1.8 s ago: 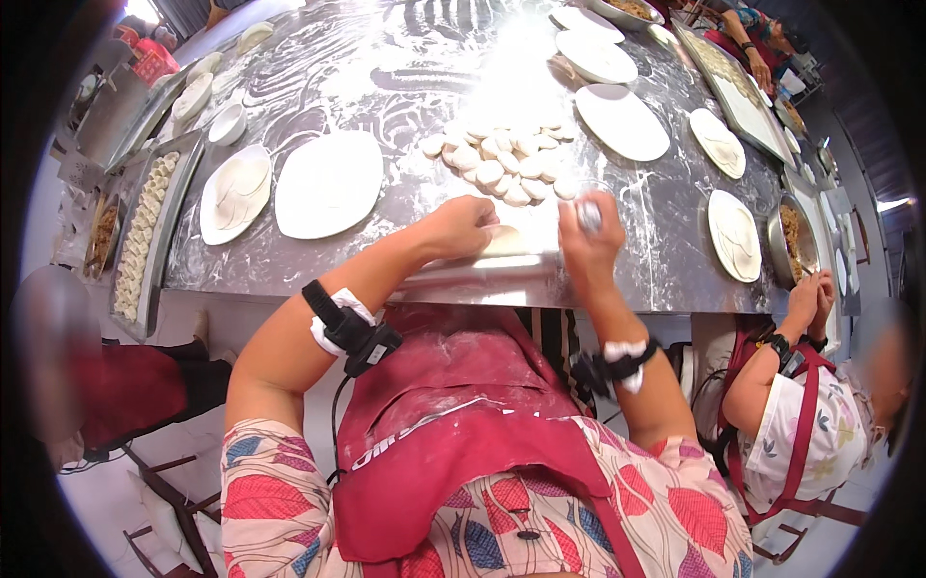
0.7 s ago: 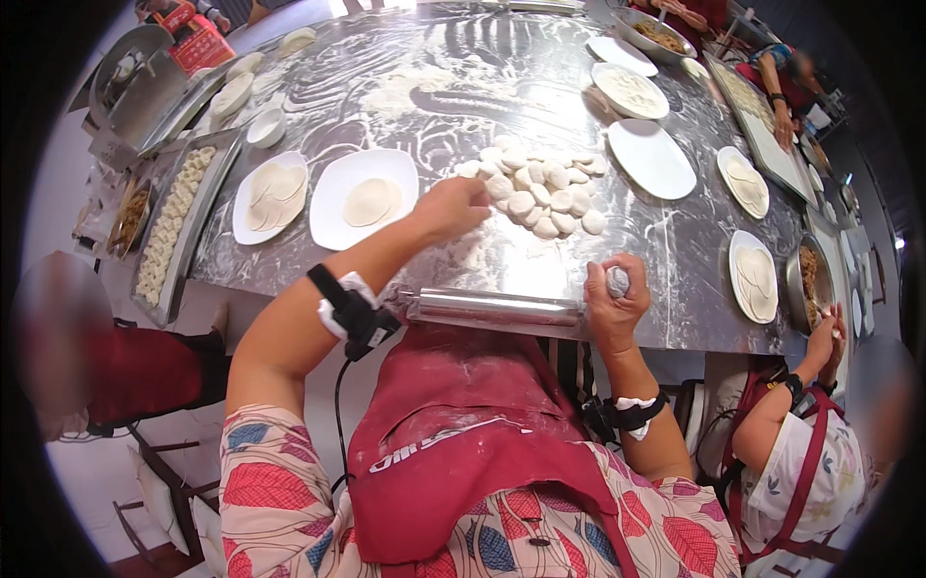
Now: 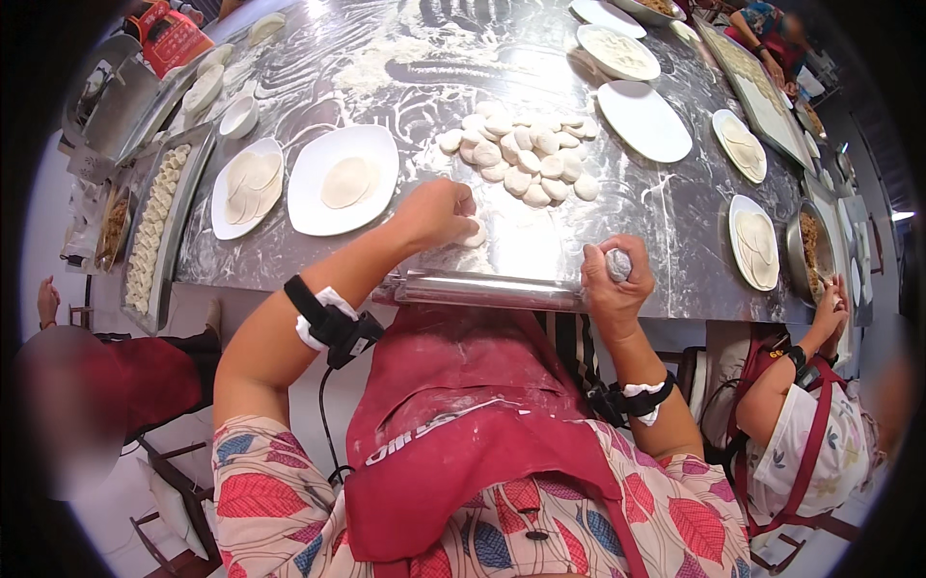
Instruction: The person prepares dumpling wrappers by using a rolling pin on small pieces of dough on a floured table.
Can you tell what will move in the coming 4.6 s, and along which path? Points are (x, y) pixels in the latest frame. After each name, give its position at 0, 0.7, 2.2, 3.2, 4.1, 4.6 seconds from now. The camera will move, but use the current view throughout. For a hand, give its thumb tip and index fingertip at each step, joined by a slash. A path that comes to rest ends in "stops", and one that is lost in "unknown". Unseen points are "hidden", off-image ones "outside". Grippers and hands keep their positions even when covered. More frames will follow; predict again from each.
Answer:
steel rolling pin with handle: (489, 290) (503, 254) (498, 276) (500, 292) (499, 269) (483, 288)
round dough wrapper: (472, 231) (520, 229) (518, 244) (526, 248) (531, 236) (355, 182)
left hand: (473, 227)/(465, 217) (515, 230)/(509, 228) (511, 229)/(507, 223) (517, 232)/(509, 233) (522, 230)/(513, 224) (349, 155)/(338, 147)
right hand: (586, 249)/(602, 248) (569, 184)/(584, 181) (579, 212)/(597, 209) (584, 231)/(603, 230) (577, 204)/(594, 201) (588, 236)/(602, 237)

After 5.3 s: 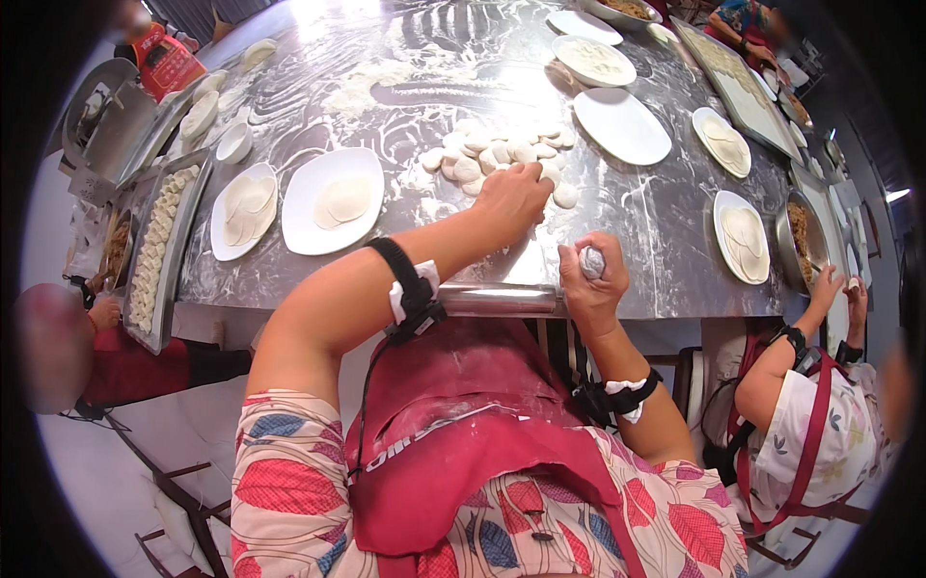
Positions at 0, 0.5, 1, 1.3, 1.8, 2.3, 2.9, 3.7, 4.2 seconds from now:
steel rolling pin with handle: (489, 299) (472, 299) (478, 297) (484, 271) (485, 265) (481, 265) (479, 298) (486, 265) (481, 263)
round dough wrapper: (532, 204) (467, 250) (496, 257) (507, 245) (509, 238) (506, 237) (502, 260) (512, 241) (507, 237)
left hand: (535, 209)/(540, 196) (464, 241)/(460, 239) (479, 246)/(477, 246) (498, 242)/(496, 240) (502, 243)/(497, 239) (498, 237)/(492, 235) (491, 246)/(485, 246) (503, 232)/(497, 235) (499, 238)/(491, 236)
right hand: (563, 246)/(580, 242) (558, 228)/(573, 229) (560, 227)/(574, 226) (551, 199)/(566, 197) (548, 198)/(565, 194) (547, 187)/(563, 182) (562, 237)/(579, 234) (549, 186)/(566, 182) (550, 194)/(567, 190)

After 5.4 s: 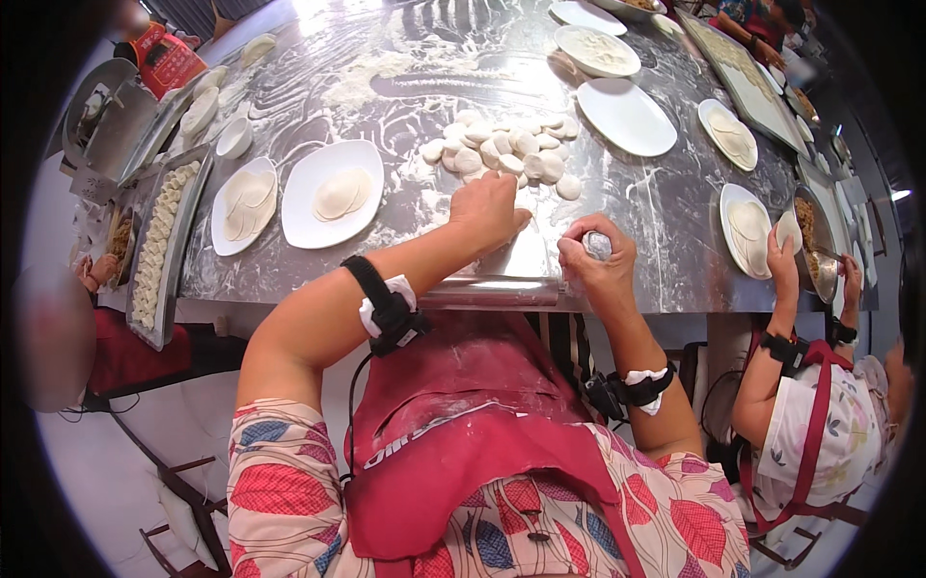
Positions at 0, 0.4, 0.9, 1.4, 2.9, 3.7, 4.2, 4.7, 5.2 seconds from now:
steel rolling pin with handle: (488, 292) (477, 293) (479, 274) (484, 275) (483, 290) (488, 257) (488, 266) (484, 265) (477, 290)
round dough wrapper: (517, 212) (492, 252) (495, 241) (503, 245) (506, 247) (517, 232) (517, 234) (512, 240) (339, 194)
left hand: (525, 215)/(504, 203) (490, 240)/(491, 225) (486, 231)/(481, 226) (496, 231)/(491, 230) (496, 237)/(489, 235) (508, 227)/(497, 228) (505, 227)/(499, 227) (503, 234)/(497, 232) (324, 165)/(322, 169)
right hand: (560, 242)/(567, 239) (561, 238)/(571, 240) (553, 198)/(568, 203) (555, 206)/(570, 208) (563, 228)/(579, 227) (548, 181)/(567, 179) (550, 190)/(569, 188) (557, 195)/(574, 191) (562, 242)/(578, 239)

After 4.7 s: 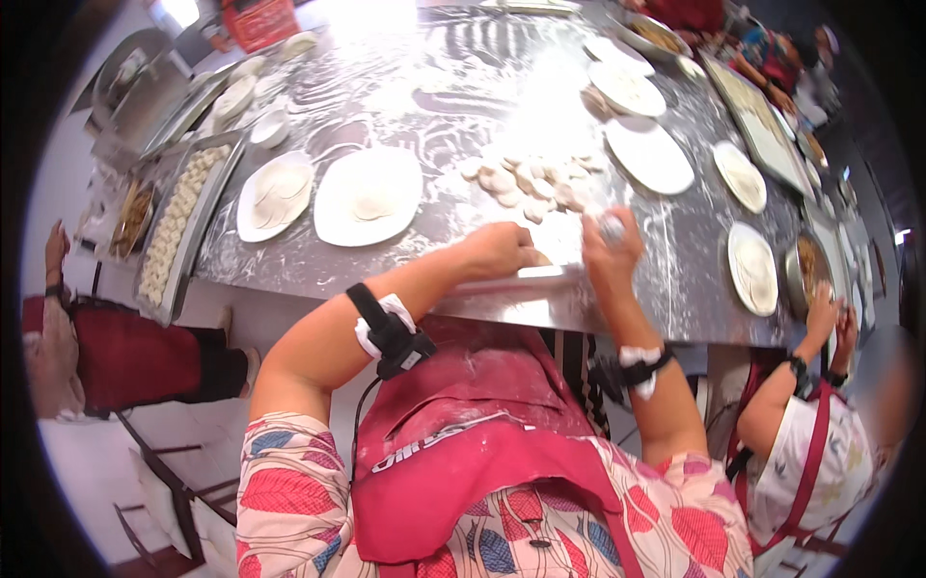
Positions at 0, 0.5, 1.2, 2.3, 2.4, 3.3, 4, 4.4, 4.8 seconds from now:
steel rolling pin with handle: (509, 280) (502, 303) (517, 306) (510, 266) (510, 271) (505, 282) (506, 301) (504, 306) (507, 288)
round dough wrapper: (535, 260) (374, 197) stops
round dough wrapper: hidden hidden (545, 213) (532, 246) (531, 246) (533, 256) stops
left hand: (529, 253)/(522, 251) (364, 166)/(360, 170) (542, 223)/(525, 206) (523, 243)/(520, 240) (523, 244)/(520, 242) (530, 250)/(519, 246) (528, 255)/(518, 259) (527, 255)/(520, 256) (524, 246)/(518, 246)
right hand: (583, 220)/(599, 218) (585, 264)/(600, 263) (578, 270)/(597, 266) (574, 194)/(590, 193) (575, 196)/(590, 197) (582, 217)/(597, 216) (588, 249)/(604, 249) (587, 247)/(605, 247) (583, 232)/(601, 229)

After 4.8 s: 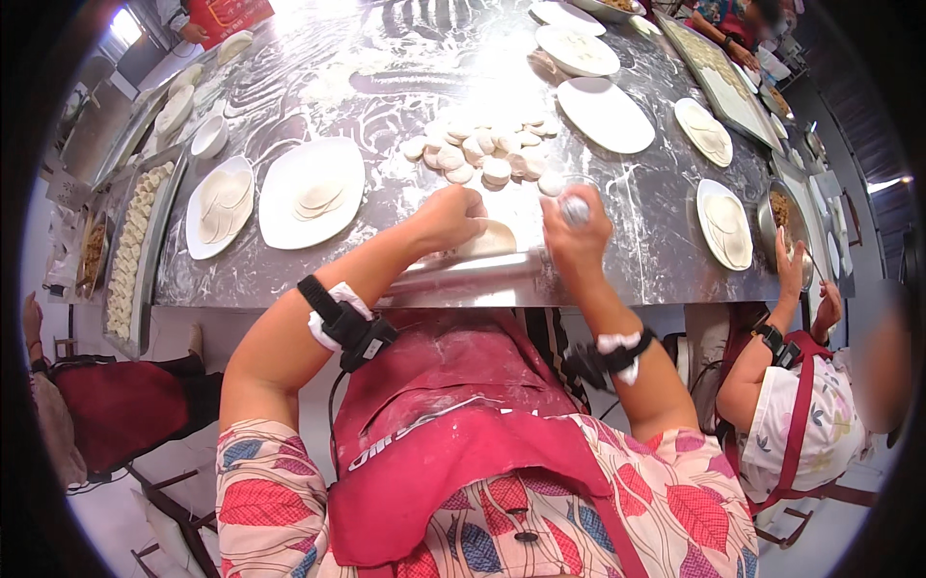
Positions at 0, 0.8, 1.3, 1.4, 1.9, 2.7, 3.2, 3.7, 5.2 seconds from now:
steel rolling pin with handle: (466, 270) (477, 286) (462, 284) (461, 281) (464, 286) (467, 284) (468, 285) (466, 286) (465, 264)
round dough wrapper: (492, 238) (497, 241) (312, 190) stops
round dough wrapper: hidden hidden hidden hidden (428, 186) (481, 236) (490, 246) (490, 249) (495, 237)
left hand: (480, 224)/(474, 224) (493, 238)/(487, 225) (318, 163)/(306, 153) (353, 157)/(345, 141) (436, 196)/(432, 181) (476, 227)/(473, 224) (480, 233)/(475, 230) stops
right hand: (542, 203)/(560, 199) (553, 222)/(570, 222) (550, 223)/(566, 221) (550, 223)/(566, 222) (554, 234)/(570, 232) (548, 212)/(565, 211) (548, 214)/(565, 210) (550, 218)/(566, 214) (539, 186)/(557, 183)

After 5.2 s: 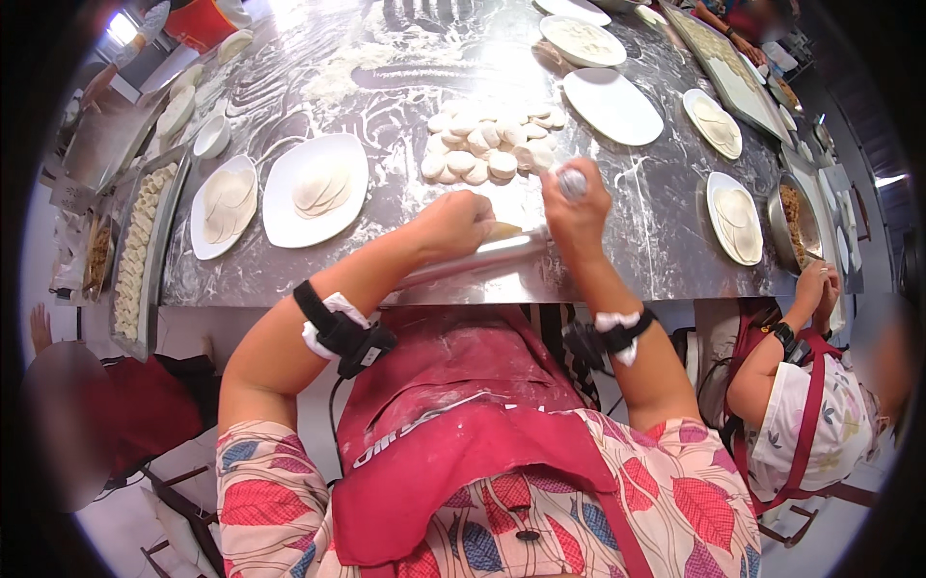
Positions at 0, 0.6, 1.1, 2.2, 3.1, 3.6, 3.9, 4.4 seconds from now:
steel rolling pin with handle: (470, 260) (474, 251) (472, 288) (469, 288) (472, 277) (465, 279) (469, 282) (472, 254)
round dough wrapper: (501, 231) (499, 221) (481, 245) (472, 238) (423, 207) (320, 179) stops
small dough piece: hidden hidden hidden hidden hidden (435, 167) (440, 171) (493, 220)
left hand: (488, 229)/(479, 228) (493, 219)/(482, 217) (471, 232)/(472, 228) (470, 221)/(460, 224) (415, 197)/(407, 187) (399, 158)/(386, 154) (445, 176)/(425, 166) (488, 218)/(486, 214)
right hand: (544, 179)/(562, 176) (548, 172)/(566, 171) (561, 236)/(577, 236) (556, 231)/(574, 230) (563, 221)/(578, 220) (557, 222)/(573, 220) (556, 225)/(572, 224) (541, 166)/(558, 163)

